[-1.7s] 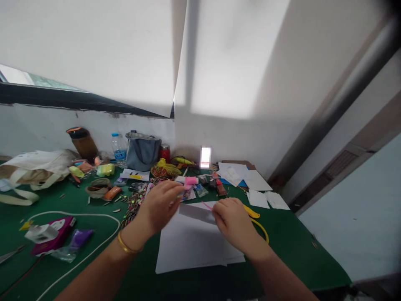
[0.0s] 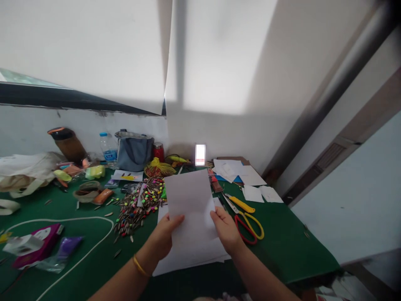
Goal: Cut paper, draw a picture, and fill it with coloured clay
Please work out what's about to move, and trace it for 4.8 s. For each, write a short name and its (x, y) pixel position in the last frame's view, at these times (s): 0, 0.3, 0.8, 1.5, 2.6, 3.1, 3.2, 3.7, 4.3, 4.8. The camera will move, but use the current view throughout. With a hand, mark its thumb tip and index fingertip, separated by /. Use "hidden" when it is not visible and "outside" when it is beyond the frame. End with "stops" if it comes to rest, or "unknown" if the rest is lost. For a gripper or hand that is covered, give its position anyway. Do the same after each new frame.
folded white paper sheet: (190, 205) (175, 200) (171, 201) (182, 198) (184, 213) (191, 216) (191, 217) (192, 210) (174, 197) (167, 191)
scissors with red and yellow handles: (243, 220) (237, 217) (245, 216) (213, 241) (205, 264) (210, 259) (210, 259) (210, 259) (205, 235) (209, 231)
stack of large white sheets: (194, 246) (194, 246) (194, 246) (194, 246) (200, 236) (195, 238) stops
left hand: (185, 213)/(186, 208) (174, 208)/(174, 204) (169, 208)/(169, 204) (183, 205)/(190, 201) (180, 218)/(182, 215) (187, 220)/(189, 218) (193, 222)/(197, 221) (189, 219)/(191, 214) (173, 205)/(173, 200) (167, 200)/(167, 194)
right hand: (210, 210)/(204, 212) (240, 224)/(235, 212) (248, 223)/(244, 211) (229, 230)/(201, 237) (206, 265)/(203, 236) unknown

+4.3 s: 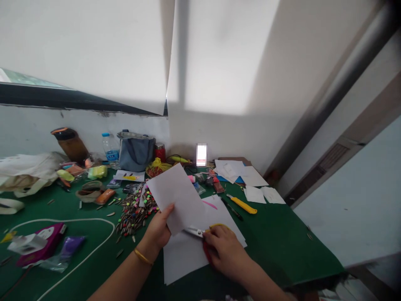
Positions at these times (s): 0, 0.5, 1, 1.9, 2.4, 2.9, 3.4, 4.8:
folded white paper sheet: (176, 197) (170, 191) (165, 187) (166, 188) (169, 189) (166, 187) (174, 192) (177, 192)
scissors with red and yellow handles: (208, 236) (212, 232) (221, 238) (216, 236) (216, 234) stops
left hand: (176, 205)/(175, 200) (170, 200)/(170, 194) (166, 194)/(166, 188) (166, 195)/(167, 190) (169, 196)/(167, 190) (166, 197)/(166, 192) (171, 200)/(173, 195) (174, 199)/(176, 193)
right hand: (212, 250)/(203, 235) (216, 240)/(211, 223) (231, 233)/(211, 237) (227, 229)/(205, 237) (229, 225)/(207, 233) (228, 224)/(205, 235) (234, 225)/(204, 236) (237, 226)/(203, 233)

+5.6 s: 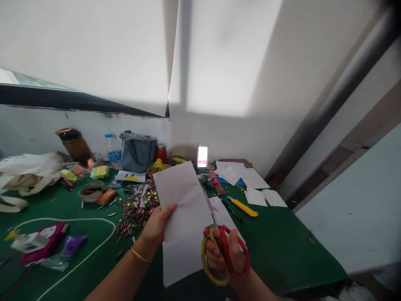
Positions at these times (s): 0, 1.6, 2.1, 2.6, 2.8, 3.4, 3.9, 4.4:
folded white paper sheet: (182, 201) (190, 210) (191, 214) (192, 217) (191, 223) (185, 214) (195, 231) (193, 218)
scissors with red and yellow handles: (219, 234) (220, 230) (221, 229) (223, 226) (226, 220) (224, 229) (229, 219) (229, 218)
left hand: (178, 205)/(180, 199) (184, 214)/(187, 211) (186, 217)/(188, 215) (188, 220)/(189, 218) (187, 224)/(188, 222) (179, 218)/(181, 216) (173, 219)/(182, 213) unknown
right hand: (233, 227)/(207, 233) (233, 223)/(214, 239) (229, 221)/(215, 237) (228, 220)/(212, 230) (236, 214)/(220, 232) (233, 222)/(214, 230) (231, 216)/(219, 215) (219, 222)/(222, 212)

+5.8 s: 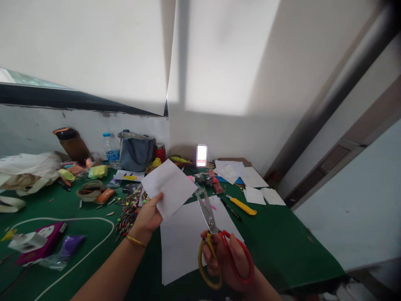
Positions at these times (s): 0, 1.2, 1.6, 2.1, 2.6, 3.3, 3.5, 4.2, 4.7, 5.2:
folded white paper sheet: (169, 188) (175, 192) (166, 192) (189, 229) (187, 229) (186, 233) stops
scissors with red and yellow handles: (217, 239) (213, 233) (222, 228) (234, 226) (245, 222) (250, 227) stops
card with yellow clay picture: (129, 176) (129, 176) (129, 176) (129, 176) (129, 176) (126, 175) (127, 172) (248, 200) hidden hidden
stack of large white sheets: (195, 238) (195, 238) (195, 238) (195, 238) (195, 238) (185, 244) (187, 241) stops
left hand: (164, 194)/(161, 184) (169, 197)/(167, 188) (162, 196)/(161, 187) (187, 227)/(187, 219) (184, 225)/(183, 214) (140, 177)/(131, 176) (136, 173)/(127, 177) (203, 222)/(208, 208) (198, 278)/(207, 243) (187, 279)/(202, 249)
right hand: (229, 230)/(205, 237) (232, 222)/(205, 232) (236, 221)/(213, 229) (239, 233)/(236, 221) (231, 227)/(229, 214) (210, 242)/(209, 224) (211, 241)/(209, 223) (243, 211)/(244, 216) (261, 209)/(259, 206) (237, 221)/(229, 214)

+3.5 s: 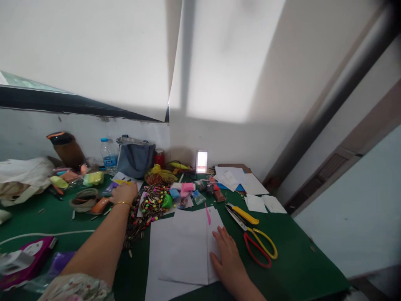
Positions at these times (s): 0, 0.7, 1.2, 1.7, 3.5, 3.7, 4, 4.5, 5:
folded white paper sheet: (186, 246) (186, 246) (189, 244) (191, 247) (191, 232) (194, 232) (191, 235) (197, 228) (178, 212)
card with yellow clay picture: (127, 181) (256, 212) hidden hidden hidden hidden hidden hidden hidden
stack of large white sheets: (187, 255) (187, 255) (193, 250) (191, 251) (191, 267) stops
cut white paper piece: hidden hidden hidden hidden hidden hidden (199, 289) (182, 259) (216, 273)
left hand: (135, 181)/(126, 184) (208, 234)/(212, 219) (204, 299)/(212, 258) (192, 300)/(207, 265) (174, 222)/(172, 222) (176, 230)/(181, 230) (185, 233)/(188, 226) (181, 221)/(183, 217) (167, 208)/(167, 203)
right hand: (216, 254)/(213, 234) (248, 221)/(249, 227) (265, 218)/(263, 216) (241, 232)/(233, 224) (216, 220)/(207, 213) (210, 220)/(212, 206) (205, 226)/(211, 202) (211, 218)/(208, 217) (212, 226)/(210, 206)

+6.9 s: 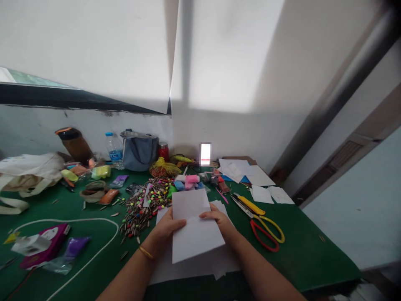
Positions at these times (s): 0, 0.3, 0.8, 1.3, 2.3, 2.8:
folded white paper sheet: (195, 224) (193, 221) (199, 208) (196, 217) stops
left hand: (188, 222)/(187, 206) (186, 217)/(184, 207) (183, 211)/(183, 202) (187, 213)/(184, 208) stops
right hand: (202, 219)/(199, 211) (203, 225)/(203, 222) (209, 211)/(206, 208) unknown

